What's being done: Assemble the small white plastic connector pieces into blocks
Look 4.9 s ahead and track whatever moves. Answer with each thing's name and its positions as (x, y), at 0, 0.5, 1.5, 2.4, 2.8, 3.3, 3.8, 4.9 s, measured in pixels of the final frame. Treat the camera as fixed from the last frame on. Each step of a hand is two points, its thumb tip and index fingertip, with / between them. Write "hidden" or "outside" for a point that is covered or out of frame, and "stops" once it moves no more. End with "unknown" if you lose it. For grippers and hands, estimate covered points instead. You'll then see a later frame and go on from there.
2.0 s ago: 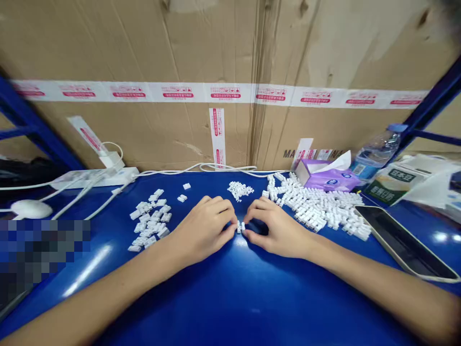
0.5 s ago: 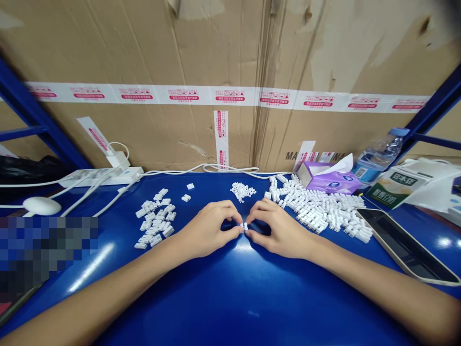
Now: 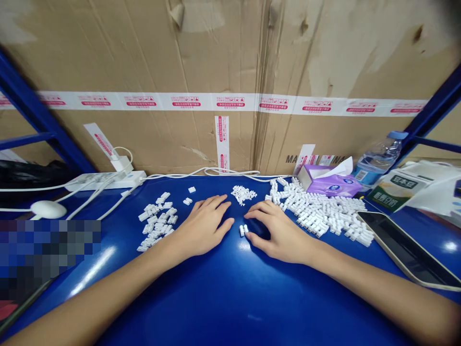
white plastic connector block: (187, 201) (187, 201) (187, 201) (187, 201) (187, 201) (187, 201) hidden (239, 229)
left hand: (233, 219)/(232, 204) (234, 223)/(234, 205) (234, 223)/(233, 206) (235, 224)/(233, 205) (234, 224)/(232, 204) (235, 223)/(233, 206) (192, 202)/(194, 197) (241, 229)/(245, 224)
right hand: (248, 235)/(243, 220) (246, 237)/(246, 208) (249, 237)/(244, 239) (253, 226)/(251, 204) (245, 237)/(247, 209) stops

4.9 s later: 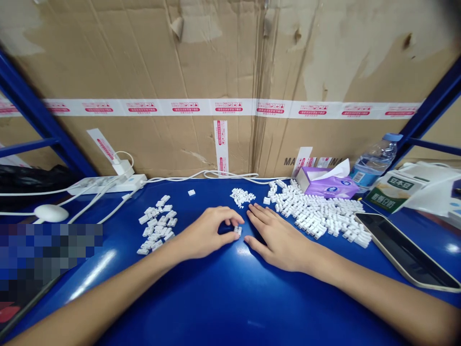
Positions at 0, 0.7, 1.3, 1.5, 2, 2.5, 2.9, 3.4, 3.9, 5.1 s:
right hand: (244, 240)/(245, 212) (245, 239)/(245, 212) (247, 228)/(246, 215) (247, 227)/(247, 216) (260, 219)/(246, 213) (255, 224)/(247, 228) (247, 229)/(242, 236) (247, 228)/(241, 235) (248, 234)/(241, 239) (248, 234)/(243, 235)

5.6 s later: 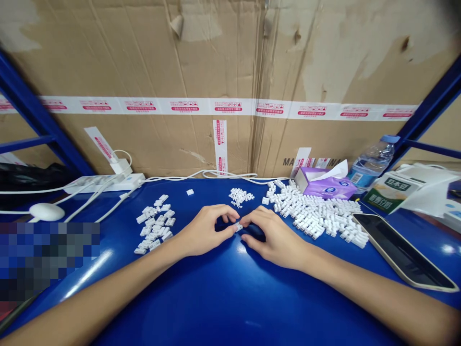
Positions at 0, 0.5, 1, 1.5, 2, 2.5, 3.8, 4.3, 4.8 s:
left hand: (237, 225)/(240, 223) (236, 230)/(243, 224) (232, 220)/(240, 209) (222, 212)/(229, 216) (236, 225)/(237, 226) (239, 225)/(234, 225) (237, 227)/(244, 231) (238, 230)/(244, 233) (242, 234)/(240, 238)

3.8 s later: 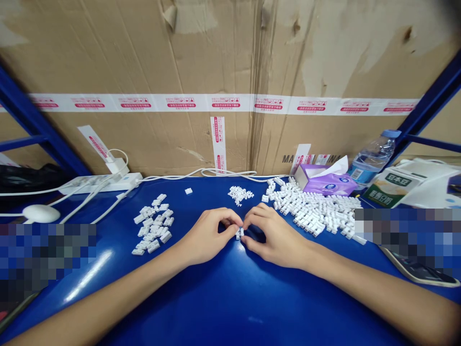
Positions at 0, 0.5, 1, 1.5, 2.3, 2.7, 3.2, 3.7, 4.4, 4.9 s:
left hand: (237, 226)/(244, 230) (237, 229)/(244, 231) (242, 233)/(240, 236) (235, 221)/(237, 226) (235, 228)/(235, 209) stops
right hand: (243, 238)/(244, 234) (243, 238)/(243, 234) (242, 235)/(243, 235) (242, 235)/(243, 232) (240, 239)/(241, 213) (241, 245)/(242, 213) (241, 246)/(241, 213) (242, 241)/(233, 227) (277, 206)/(270, 206) (240, 246)/(241, 214)

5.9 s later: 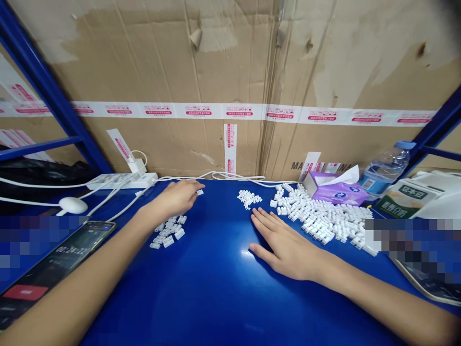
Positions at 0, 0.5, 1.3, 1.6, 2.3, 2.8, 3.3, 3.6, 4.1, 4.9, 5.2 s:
white plastic connector block: (200, 191) (224, 215) (246, 227) (246, 227) (246, 227) (247, 229) stops
left hand: (194, 194)/(203, 188) (225, 214)/(228, 216) (246, 229)/(247, 227) (246, 230)/(246, 223) (244, 233)/(246, 225) (244, 234)/(248, 229) (249, 234)/(251, 231) (253, 238)/(251, 231) (249, 234)/(251, 231) stops
right hand: (249, 248)/(250, 215) (248, 249)/(248, 215) (249, 248)/(248, 217) (254, 234)/(249, 218) (257, 229)/(248, 217) (262, 222)/(256, 226) (258, 228)/(251, 233) (257, 227)/(251, 232) (257, 228)/(250, 234) (257, 230)/(246, 239) (255, 233)/(245, 234)

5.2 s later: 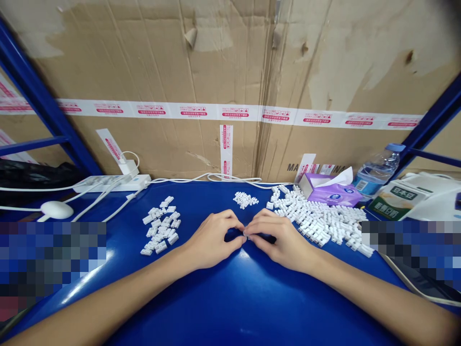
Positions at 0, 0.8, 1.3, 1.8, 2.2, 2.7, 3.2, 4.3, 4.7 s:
left hand: (245, 238)/(248, 235) (246, 237)/(248, 235) (246, 239)/(249, 232) (242, 225)/(247, 211) (238, 221)/(245, 216) (236, 215)/(240, 221) (244, 229)/(247, 235) (247, 233)/(251, 236) (249, 236)/(250, 238)

